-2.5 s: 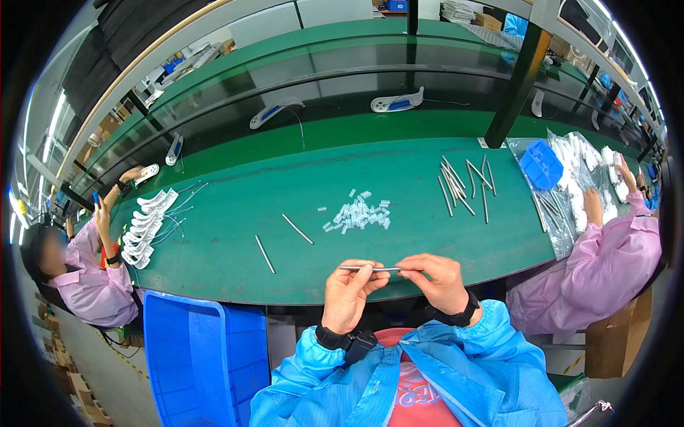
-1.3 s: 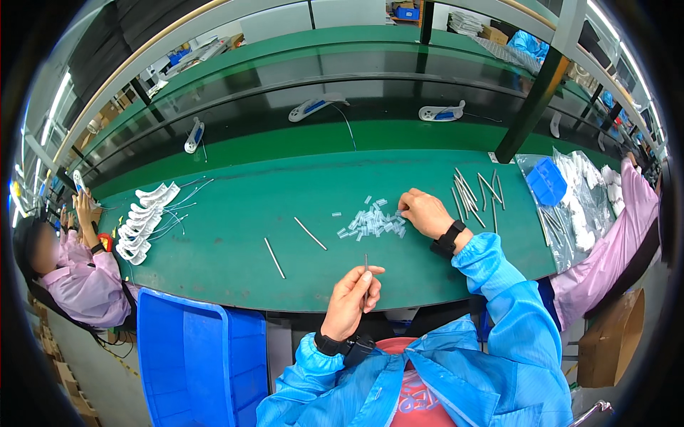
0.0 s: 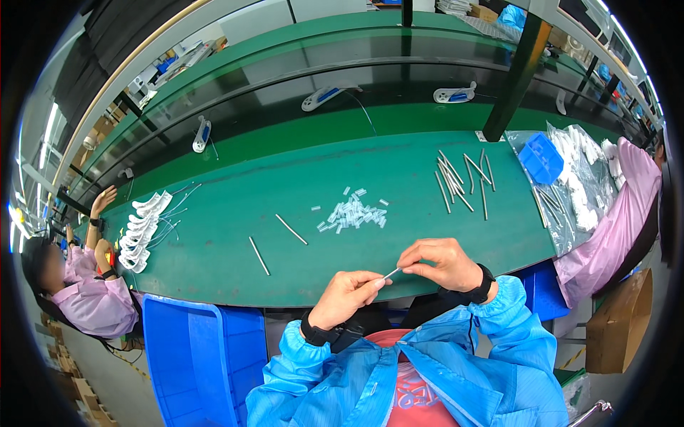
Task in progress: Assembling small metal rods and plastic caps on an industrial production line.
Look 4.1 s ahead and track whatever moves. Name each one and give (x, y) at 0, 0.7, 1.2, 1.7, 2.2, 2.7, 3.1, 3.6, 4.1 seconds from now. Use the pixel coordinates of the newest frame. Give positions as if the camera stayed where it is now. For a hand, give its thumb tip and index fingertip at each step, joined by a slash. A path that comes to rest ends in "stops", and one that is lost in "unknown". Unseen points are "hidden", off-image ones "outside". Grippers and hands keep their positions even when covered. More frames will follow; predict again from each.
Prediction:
thin metal rod: (383, 279) (384, 283) (388, 281) (391, 280) (392, 280) (476, 223) hidden hidden hidden
thin metal rod: (259, 256) (259, 256) (259, 256) (259, 256) (259, 256) (259, 256) (267, 254) (277, 251) (337, 258)
left hand: (382, 280)/(390, 283) (385, 287)/(389, 288) (386, 284)/(386, 279) (387, 285)/(387, 277) (386, 283)/(387, 276) (312, 262)/(304, 248) (263, 252)/(251, 248) (278, 254)/(278, 246) (340, 262)/(340, 254)
right hand: (408, 272)/(404, 265) (404, 283)/(398, 272) (407, 281)/(404, 273) (411, 280)/(407, 273) (409, 282)/(407, 274) (497, 237)/(500, 234) (520, 216)/(525, 206) (398, 220)/(394, 212) (395, 212)/(392, 208)

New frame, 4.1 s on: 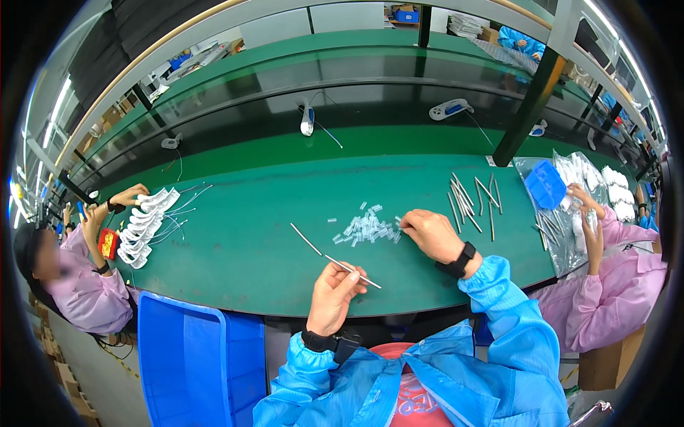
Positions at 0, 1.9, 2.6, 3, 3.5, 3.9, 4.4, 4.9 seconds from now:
thin metal rod: (353, 271) (385, 281) (367, 278) (375, 283) (403, 286) (400, 291) (399, 300) (398, 297)
small clear plastic cap: (400, 223) (417, 281) hidden hidden hidden hidden hidden hidden
small clear plastic cap: hidden hidden (399, 220) (400, 221) (418, 272) (416, 282) (416, 290) (416, 288)
left hand: (355, 275)/(354, 267) (382, 282)/(383, 276) (371, 276)/(382, 266) (377, 282)/(385, 277) (397, 290)/(407, 284) (393, 294)/(398, 287) (393, 299)/(404, 305) (393, 301)/(397, 298)
right hand: (408, 229)/(406, 226) (415, 286)/(414, 277) (407, 219)/(409, 214) (406, 224)/(407, 218) (426, 277)/(424, 270) (423, 286)/(420, 277) (423, 291)/(420, 285) (423, 290)/(418, 283)

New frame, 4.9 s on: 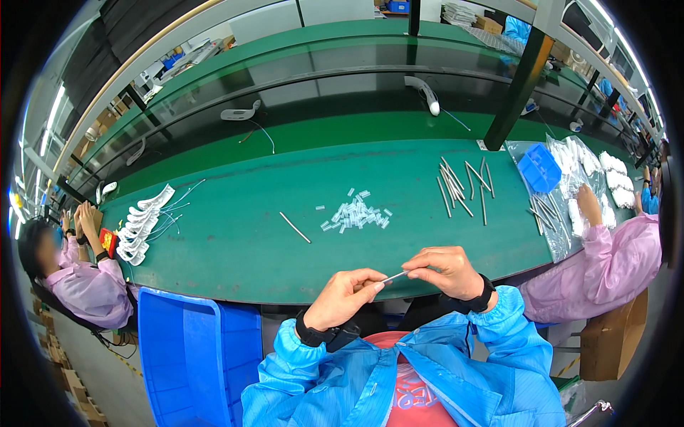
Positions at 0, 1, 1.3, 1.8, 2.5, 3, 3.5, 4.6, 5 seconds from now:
thin metal rod: (385, 281) (394, 279) (414, 266) hidden hidden hidden hidden hidden hidden
thin metal rod: (295, 227) (295, 227) (295, 227) (290, 228) (297, 225) (336, 246) (371, 257) (367, 265) (365, 266)
small clear plastic cap: hidden hidden hidden hidden (387, 213) (400, 243) (406, 262) (403, 265) (399, 267)
left hand: (382, 285)/(387, 283) (384, 286)/(388, 280) (362, 274)/(365, 259) (289, 224)/(275, 232) (293, 234)/(287, 231) (333, 248)/(336, 243) (365, 258)/(367, 257) (369, 266)/(368, 262) (366, 267)/(366, 265)
right hand: (412, 274)/(407, 267) (408, 283)/(405, 275) (450, 266)/(450, 261) (514, 214)/(518, 203) (390, 213)/(392, 209) (406, 245)/(405, 240) (409, 267)/(412, 261) (406, 271)/(408, 263) (403, 274)/(403, 264)

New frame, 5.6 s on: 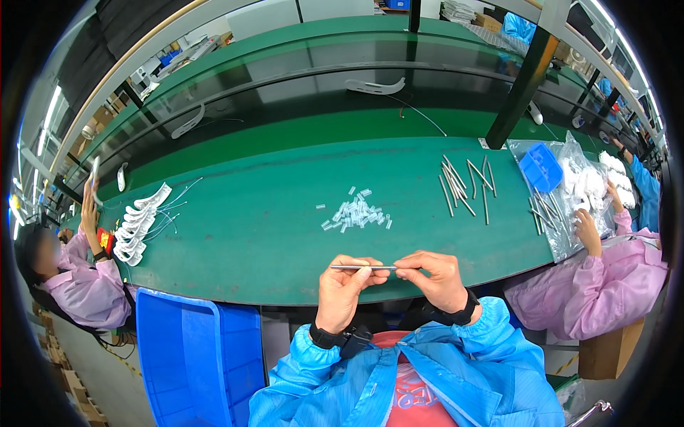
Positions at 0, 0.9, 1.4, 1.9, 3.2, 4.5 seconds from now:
thin metal rod: (364, 267) (353, 266) (400, 273) (395, 282) (365, 266) hidden
small clear plastic cap: hidden (389, 233) (420, 259) (408, 276) (395, 277) hidden
left hand: (366, 268)/(366, 264) (349, 260)/(365, 258) (395, 278)/(405, 276) (390, 287)/(397, 282) (359, 261)/(358, 258) (335, 238)/(331, 231)
right hand: (400, 273)/(399, 264) (394, 235)/(396, 230) (421, 266)/(420, 256) (414, 281)/(412, 271) (398, 284)/(395, 273) (527, 227)/(534, 216)

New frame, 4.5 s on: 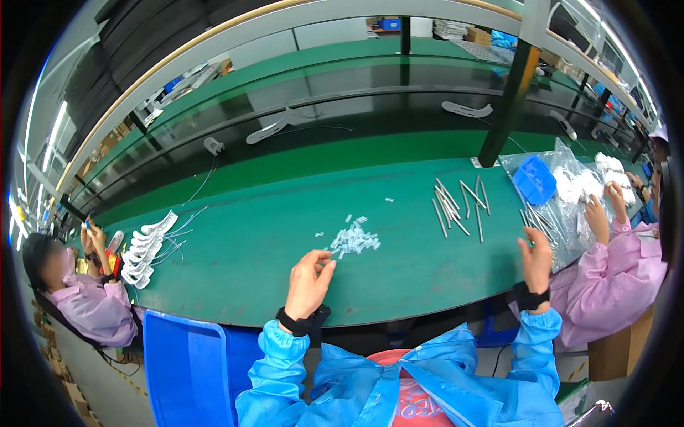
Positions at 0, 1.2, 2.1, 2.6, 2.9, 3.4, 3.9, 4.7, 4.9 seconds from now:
thin metal rod: hidden (359, 271) (383, 246) (384, 248) (385, 249) (385, 250) (385, 252) (381, 256) (376, 244)
small clear plastic cap: (389, 200) (387, 197) (394, 216) (392, 209) (391, 211) (391, 215) (386, 219) stops
left hand: (332, 264)/(329, 257) (362, 265)/(374, 267) (382, 248)/(392, 249) (382, 253)/(391, 253) (383, 253)/(393, 254) (384, 256)/(389, 253) (386, 258)/(390, 255) (386, 257)/(387, 257) (374, 244)/(380, 241)
right hand: (522, 240)/(527, 229) (396, 203)/(396, 192) (403, 232)/(401, 227) (403, 238)/(399, 233) (403, 240)/(398, 234) (402, 241)/(399, 236) (400, 248)/(394, 239) (400, 250)/(396, 243) (399, 244)/(396, 237)

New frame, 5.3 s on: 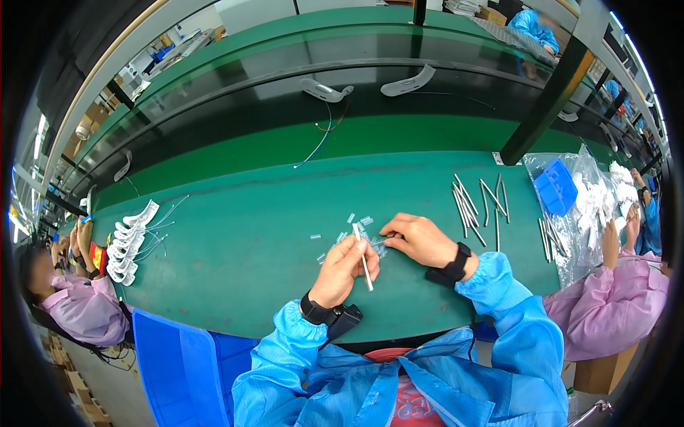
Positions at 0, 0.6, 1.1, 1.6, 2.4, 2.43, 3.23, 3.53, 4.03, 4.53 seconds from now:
thin metal rod: (362, 257) (383, 253) (392, 259) (390, 258) (388, 263) (389, 263) (391, 268) (400, 268) (534, 228) (534, 228)
thin metal rod: (476, 231) (476, 231) (476, 231) (476, 231) (476, 231) (476, 231) (476, 231) (476, 231) (476, 231) (438, 250)
small clear plastic cap: (383, 239) (406, 235) (404, 248) (402, 250) (397, 257) (397, 257) (396, 265) hidden hidden hidden
left hand: (361, 239)/(372, 254) (385, 254)/(395, 262) (389, 259)/(402, 267) (388, 261)/(399, 263) (391, 266)/(395, 261) (391, 266)/(395, 262) (393, 272)/(395, 270) (390, 268)/(394, 261) (390, 267)/(395, 264) (400, 273)/(408, 266)
right hand: (388, 241)/(386, 233) (410, 238)/(406, 230) (409, 249)/(405, 243) (409, 252)/(406, 244) (404, 260)/(399, 251) (404, 260)/(399, 251) (404, 268)/(400, 260) (425, 264)/(424, 259) (506, 244)/(510, 237) (455, 274)/(458, 269)

